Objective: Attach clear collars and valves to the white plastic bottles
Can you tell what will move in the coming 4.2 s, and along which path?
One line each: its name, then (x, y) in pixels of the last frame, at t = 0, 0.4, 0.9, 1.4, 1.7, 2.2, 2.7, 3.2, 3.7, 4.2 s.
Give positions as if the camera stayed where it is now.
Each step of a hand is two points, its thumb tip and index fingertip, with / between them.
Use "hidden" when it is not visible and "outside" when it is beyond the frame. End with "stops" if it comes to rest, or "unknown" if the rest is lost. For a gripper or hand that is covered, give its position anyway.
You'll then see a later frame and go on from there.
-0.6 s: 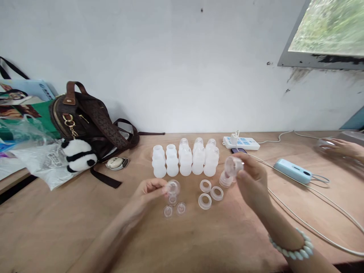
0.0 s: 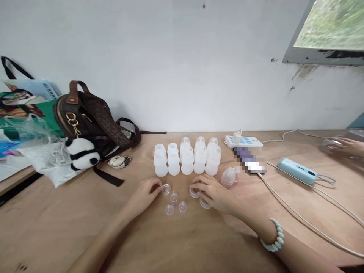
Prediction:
clear silicone nipple valve: (166, 189) (163, 200) stops
white plastic bottle: (187, 161) (187, 161) (186, 162) (185, 179) (186, 196) (157, 189) (155, 186) (190, 182) (184, 187) (183, 182)
clear dome cap: (187, 149) (187, 149) (198, 155) (213, 163) (217, 184) (298, 142) (236, 173) stops
clear screw collar: hidden hidden hidden (206, 167) (208, 186) (178, 175) (176, 172) (209, 174) (204, 186) (203, 176)
clear silicone nipple valve: hidden hidden hidden hidden hidden (186, 170) (182, 167) (191, 170) (200, 172) (208, 175)
left hand: (163, 186)/(161, 193) (160, 194)/(157, 200) (154, 187)/(160, 188) (185, 194)/(178, 170) (190, 207)/(186, 192) (157, 195)/(157, 189) (157, 191)/(153, 184) (189, 189)/(188, 174) (180, 184)/(183, 181) (181, 185)/(181, 176)
right hand: (199, 191)/(190, 189) (202, 185)/(198, 189) (188, 154)/(182, 148) (210, 163)/(210, 157) (208, 183)/(213, 182) (298, 138)/(291, 145) (240, 160)/(241, 152) (205, 171)/(204, 172) (199, 182)/(203, 182) (203, 180)/(201, 165)

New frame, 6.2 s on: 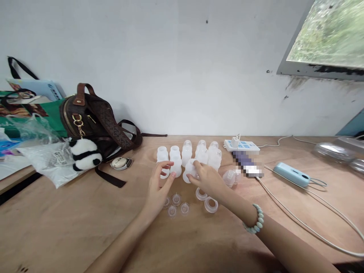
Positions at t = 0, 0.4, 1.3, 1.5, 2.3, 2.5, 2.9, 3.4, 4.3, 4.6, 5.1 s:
white plastic bottle: (189, 172) (186, 165) (189, 163) stops
clear screw collar: hidden hidden (194, 192) (193, 196) (210, 179) (212, 172) (209, 184) (206, 188) stops
clear silicone nipple valve: hidden hidden (200, 192) (199, 197) (195, 198) (185, 183) (184, 179) (178, 173) (162, 207) stops
left hand: (173, 171)/(173, 166) (175, 174)/(176, 168) (197, 191)/(197, 200) (198, 194)/(196, 201) (194, 194)/(184, 201) (184, 181)/(179, 188) (181, 178)/(176, 186) (176, 173)/(173, 180) (163, 203)/(161, 207) (164, 201)/(163, 205) (167, 200)/(167, 199)
right hand: (189, 174)/(193, 173) (184, 168)/(188, 164) (193, 203)/(192, 193) (193, 209)/(192, 197) (213, 181)/(206, 174) (211, 176)/(210, 167) (210, 190)/(204, 184) (209, 192)/(202, 187) (206, 183)/(201, 181) (204, 184)/(201, 183) (194, 200)/(188, 200)

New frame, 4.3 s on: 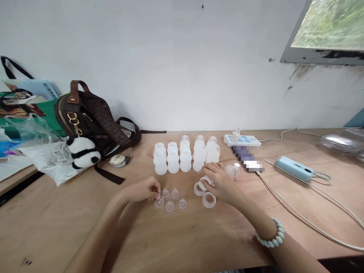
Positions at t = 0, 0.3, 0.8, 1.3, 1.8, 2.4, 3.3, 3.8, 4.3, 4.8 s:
white plastic bottle: (184, 144) (184, 144) (184, 144) (184, 144) (184, 144) (174, 180) (179, 181) (162, 166) (175, 176) (181, 182)
clear dome cap: (184, 139) (184, 139) (184, 139) (184, 139) (185, 138) (205, 185) (212, 178) (242, 160) (236, 166) hidden
clear screw collar: hidden hidden hidden hidden hidden (196, 183) (203, 179) (181, 158) (195, 170) (200, 179)
clear silicone nipple valve: hidden hidden hidden hidden hidden hidden hidden (188, 155) (202, 167) (202, 173)
left hand: (160, 199)/(159, 203) (162, 198)/(161, 201) (164, 196)/(164, 195) (166, 192)/(169, 191) (166, 174)/(169, 180) (177, 185)/(168, 173) (182, 185)/(173, 177) (163, 166)/(155, 166) (179, 183)/(168, 171) (186, 192)/(174, 180)
right hand: (203, 179)/(199, 177) (202, 180)/(199, 179) (191, 196)/(185, 196) (195, 174)/(189, 175) (183, 140)/(186, 135) (196, 182)/(204, 186) (210, 171)/(216, 182) (239, 159)/(240, 154) (207, 172)/(203, 165) (196, 176)/(199, 183)

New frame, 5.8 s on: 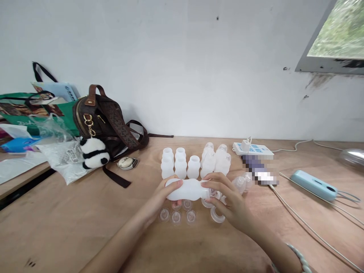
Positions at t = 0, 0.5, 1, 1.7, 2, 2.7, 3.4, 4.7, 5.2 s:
white plastic bottle: (185, 190) (186, 186) (194, 186) (187, 181) (194, 180) (194, 175) (195, 166) stops
clear screw collar: (205, 190) (206, 186) (214, 185) (214, 191) (211, 192) (204, 186) (198, 181) (197, 202) (231, 201)
clear silicone nipple valve: (212, 191) (213, 186) (215, 190) (218, 196) (216, 198) (210, 188) (205, 179) (205, 201) (171, 179)
left hand: (185, 180)/(184, 189) (183, 178)/(180, 185) (182, 191)/(189, 186) (186, 188)/(179, 178) (192, 194)/(186, 174) (181, 184)/(184, 173) (185, 188)/(189, 178) (198, 201)/(195, 206) (172, 177)/(169, 183)
right hand: (209, 195)/(200, 187) (207, 201)/(205, 177) (215, 175)/(211, 168) (216, 190)/(209, 174) (209, 193)/(209, 190) (196, 180)/(198, 175) (193, 188)/(201, 172) (195, 211)/(194, 191) (228, 201)/(225, 192)

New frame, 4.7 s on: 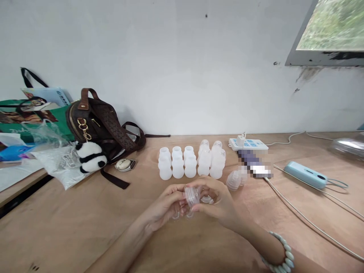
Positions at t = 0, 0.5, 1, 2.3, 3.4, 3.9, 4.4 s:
clear screw collar: (192, 197) (225, 194) (220, 199) stops
clear silicone nipple valve: (200, 196) (168, 177) (170, 192) (168, 198) hidden hidden hidden
white plastic bottle: (204, 162) (204, 162) (204, 162) (195, 179) (177, 185) (193, 187) (189, 186)
clear dome cap: (205, 151) (205, 151) (205, 151) (224, 165) (246, 189) (228, 219) (233, 227)
clear screw collar with nipple valve: hidden hidden hidden (216, 169) (196, 173) (212, 179) (207, 175)
left hand: (193, 196)/(191, 201) (168, 175)/(166, 181) (170, 187)/(166, 194) (188, 196)/(183, 167) (182, 190)/(178, 178) (195, 193)/(195, 177) (190, 191)/(189, 176)
right hand: (190, 206)/(189, 187) (223, 195)/(220, 187) (220, 203)/(221, 198) (220, 167)/(224, 159) (245, 187)/(249, 182) (222, 171)/(224, 176) (237, 236)/(233, 223)

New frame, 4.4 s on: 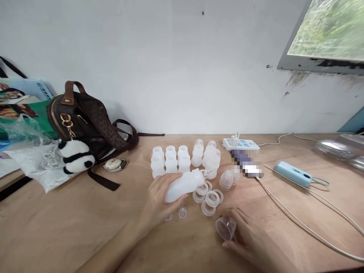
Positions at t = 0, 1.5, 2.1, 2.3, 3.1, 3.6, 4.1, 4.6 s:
white plastic bottle: (182, 187) (185, 189) (182, 187) (183, 187) (177, 181) (197, 169) (196, 162) (198, 164)
clear dome cap: (225, 227) (238, 186) stops
clear screw collar with nipple valve: (201, 176) (202, 182) (201, 181) (201, 181) (200, 191) (212, 171) (197, 172) (186, 197)
left hand: (183, 192)/(183, 176) (184, 194)/(187, 180) (183, 193)/(184, 176) (181, 192)/(185, 177) (180, 187)/(179, 174) (175, 184)/(171, 166) (177, 185)/(179, 178) (189, 194)/(189, 197)
right hand: (229, 235)/(226, 223) (195, 175)/(197, 181) (201, 179)/(196, 170) (197, 186)/(196, 177) (200, 195)/(195, 180) (202, 174)/(206, 171) (192, 176)/(197, 168) (190, 203)/(185, 198)

